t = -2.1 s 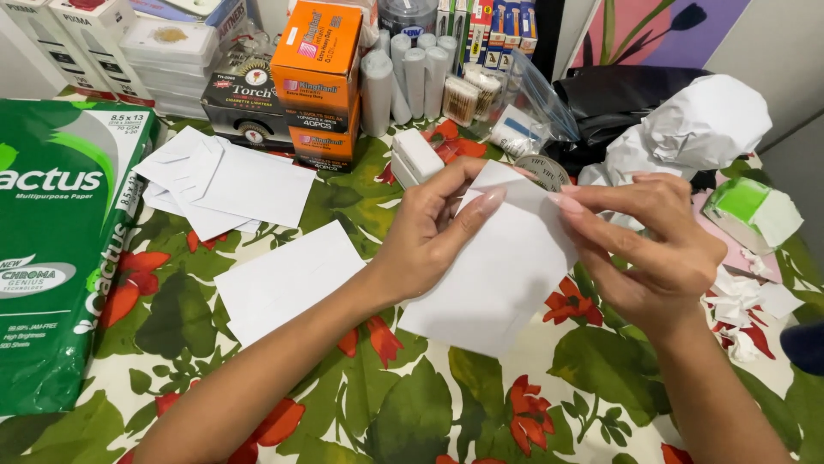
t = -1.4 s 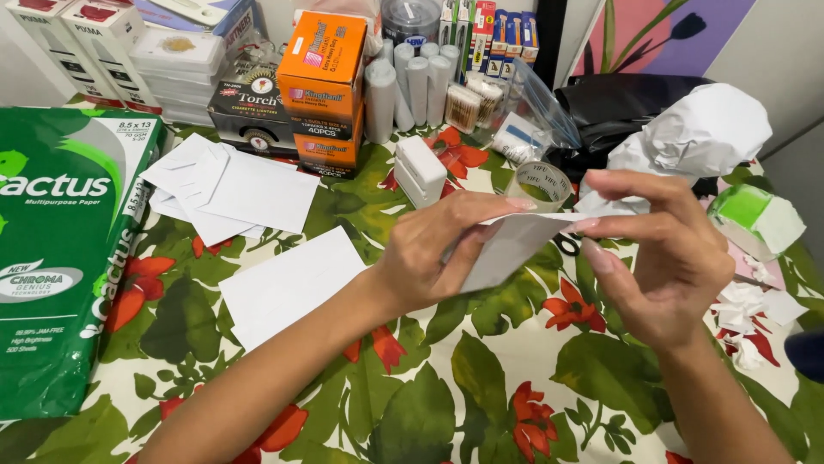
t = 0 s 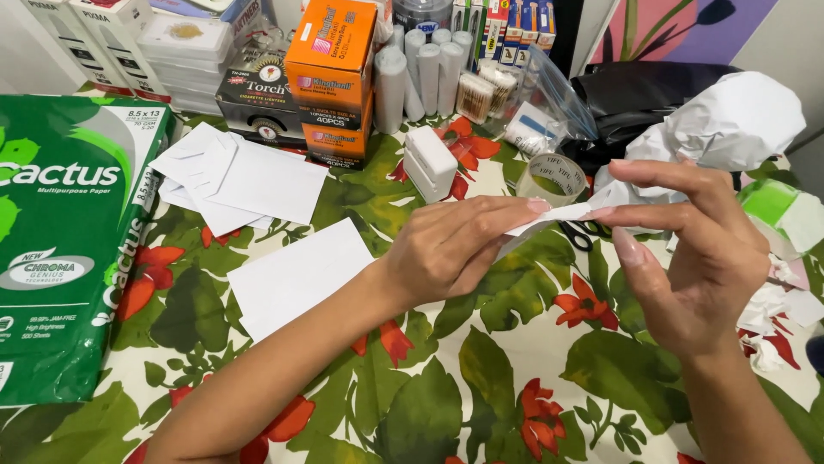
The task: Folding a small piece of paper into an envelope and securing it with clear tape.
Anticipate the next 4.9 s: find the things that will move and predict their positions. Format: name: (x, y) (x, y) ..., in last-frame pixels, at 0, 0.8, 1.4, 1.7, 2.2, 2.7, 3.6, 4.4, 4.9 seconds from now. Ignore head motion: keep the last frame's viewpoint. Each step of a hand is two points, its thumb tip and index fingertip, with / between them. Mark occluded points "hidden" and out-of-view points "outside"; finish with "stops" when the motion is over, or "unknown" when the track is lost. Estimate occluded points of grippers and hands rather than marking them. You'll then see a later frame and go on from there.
white folded paper envelope: (538, 226) (527, 272) (559, 234) (553, 244) (545, 252) (557, 243) (527, 259) (533, 254) (535, 266)
left hand: (509, 228)/(533, 210) (522, 246)/(560, 199) (503, 223)/(519, 204) (503, 222)/(527, 211) (507, 219)/(549, 225) (526, 247)/(541, 239) (521, 230)/(529, 209) (517, 230)/(540, 223) (525, 242)/(537, 237)
right hand: (621, 228)/(607, 212) (584, 258)/(587, 237) (595, 234)/(626, 159) (594, 213)/(596, 196) (572, 215)/(575, 198) (574, 224)/(583, 215) (570, 229)/(574, 209) (575, 229)/(574, 206) (565, 229)/(568, 221)

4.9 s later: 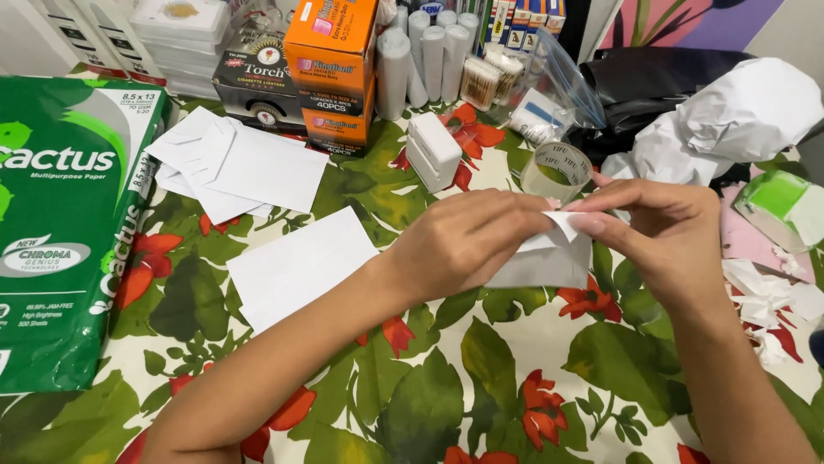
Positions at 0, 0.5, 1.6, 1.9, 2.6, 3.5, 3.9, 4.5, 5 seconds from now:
white folded paper envelope: (543, 255) (538, 261) (524, 287) (513, 293) (501, 295) (516, 219) (507, 235) (501, 233) (496, 239)
left hand: (534, 231)/(547, 225) (533, 204)/(509, 239) (526, 204)/(520, 229) (527, 202)/(502, 233) (536, 236)/(501, 251) (478, 138)/(497, 177) (481, 163)/(499, 148) (490, 171)/(515, 159) (486, 164)/(507, 199)
right hand: (575, 218)/(578, 209) (573, 193)/(576, 198) (549, 218)/(552, 248) (531, 244)/(518, 251) (525, 272)/(512, 262) (560, 184)/(554, 160) (555, 191)/(587, 160) (532, 215)/(507, 187) (511, 234)/(507, 194)

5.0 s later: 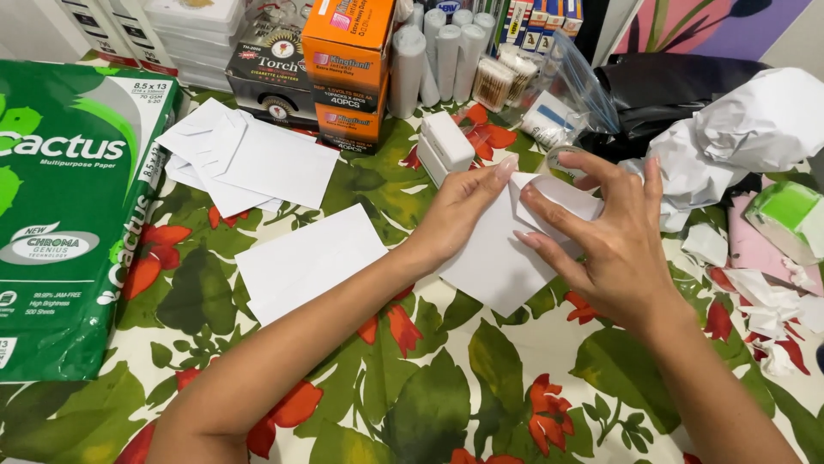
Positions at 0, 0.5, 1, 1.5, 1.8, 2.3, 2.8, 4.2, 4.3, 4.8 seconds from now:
white folded paper envelope: (512, 242) (512, 251) (515, 263) (515, 263) (512, 281) (512, 308) (511, 298) (513, 287) (512, 285) (523, 227)
left hand: (506, 167)/(525, 203) (526, 184)/(492, 223) (539, 205)/(537, 224) (543, 222)/(529, 238) (547, 239)/(533, 253) (552, 268)/(531, 278) (551, 263)/(509, 269) (548, 267)/(544, 256) (552, 261)/(547, 250) (537, 176)/(533, 172)
right hand: (528, 238)/(525, 198) (575, 211)/(592, 175) (565, 219)/(562, 225) (569, 216)/(563, 221) (577, 261)/(551, 206) (547, 241)/(552, 254) (548, 228)/(554, 243) (557, 234)/(566, 251) (559, 224)/(568, 249) (573, 197)/(573, 207)

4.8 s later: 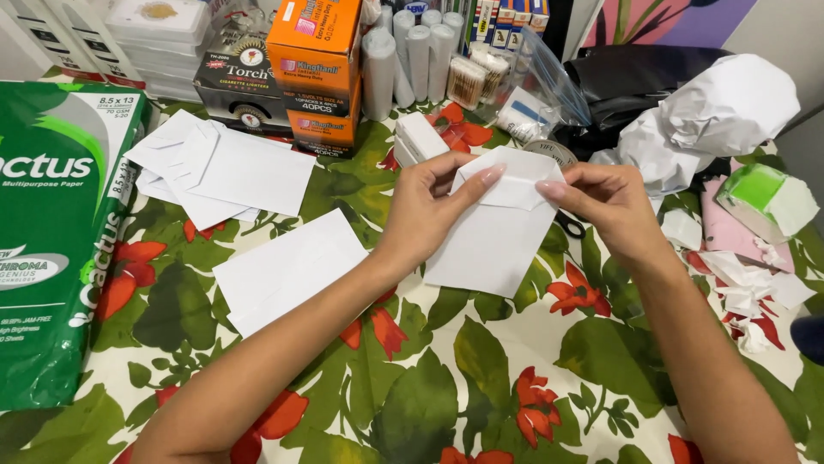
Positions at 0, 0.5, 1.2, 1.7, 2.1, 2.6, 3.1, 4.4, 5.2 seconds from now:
white folded paper envelope: (494, 223) (497, 228) (510, 234) (491, 231) (511, 274) (520, 322) (516, 323) stops
left hand: (502, 172)/(499, 168) (488, 165)/(489, 180) (480, 174)/(462, 153) (465, 160)/(455, 151) (479, 221)/(480, 211) (468, 323)/(476, 292) (469, 333)/(477, 289) (478, 351)/(466, 287) (480, 343)/(476, 282)
right hand: (542, 191)/(543, 200) (549, 177)/(538, 186) (543, 168)/(555, 144) (533, 205)/(526, 163) (518, 225)/(524, 196) (508, 271)/(506, 277) (513, 268)/(506, 268) (498, 279)/(499, 271) (503, 273)/(506, 256)

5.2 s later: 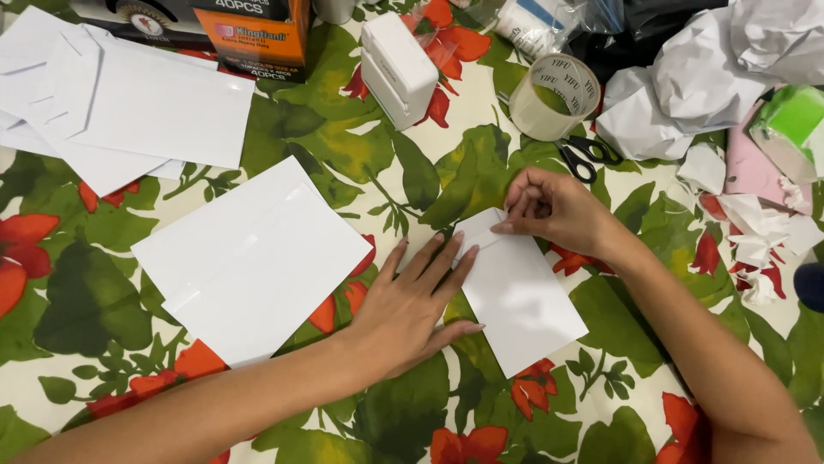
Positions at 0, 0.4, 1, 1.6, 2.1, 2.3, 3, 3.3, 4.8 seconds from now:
right hand: (504, 234)/(508, 212) (502, 236)/(507, 214) (512, 237)/(507, 197) (503, 233)/(500, 192) (503, 232)/(509, 194) (509, 233)/(514, 188) (522, 279)/(506, 240) (517, 241)/(521, 222) (517, 280)/(501, 237)

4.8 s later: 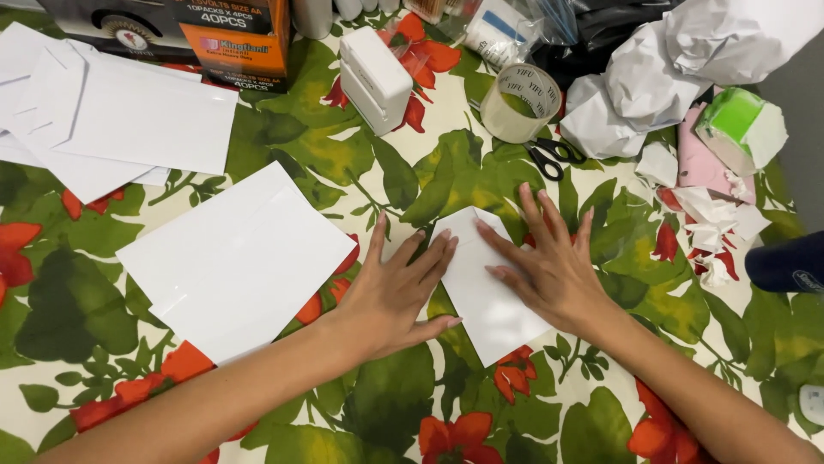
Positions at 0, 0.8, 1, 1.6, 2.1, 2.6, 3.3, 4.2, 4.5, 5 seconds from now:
white folded paper envelope: (489, 285) (489, 288) (463, 264) (430, 257) (410, 275) (429, 256) (435, 272) (423, 250) (430, 237) (426, 239)
left hand: (459, 318)/(449, 247) (456, 322)/(449, 247) (444, 266)/(391, 163) (401, 193)/(393, 202) (405, 187)/(399, 207) (406, 193)/(402, 210) (408, 208)/(410, 178) (398, 189)/(404, 171) (400, 191)/(398, 191) (401, 192)/(399, 203)
right hand: (493, 268)/(476, 229) (482, 238)/(496, 213) (486, 224)/(497, 181) (503, 178)/(483, 185) (466, 215)/(457, 216) (469, 183)/(462, 168) (454, 190)/(449, 164) (476, 209)/(464, 153) (486, 198)/(486, 127) (461, 187)/(472, 180)

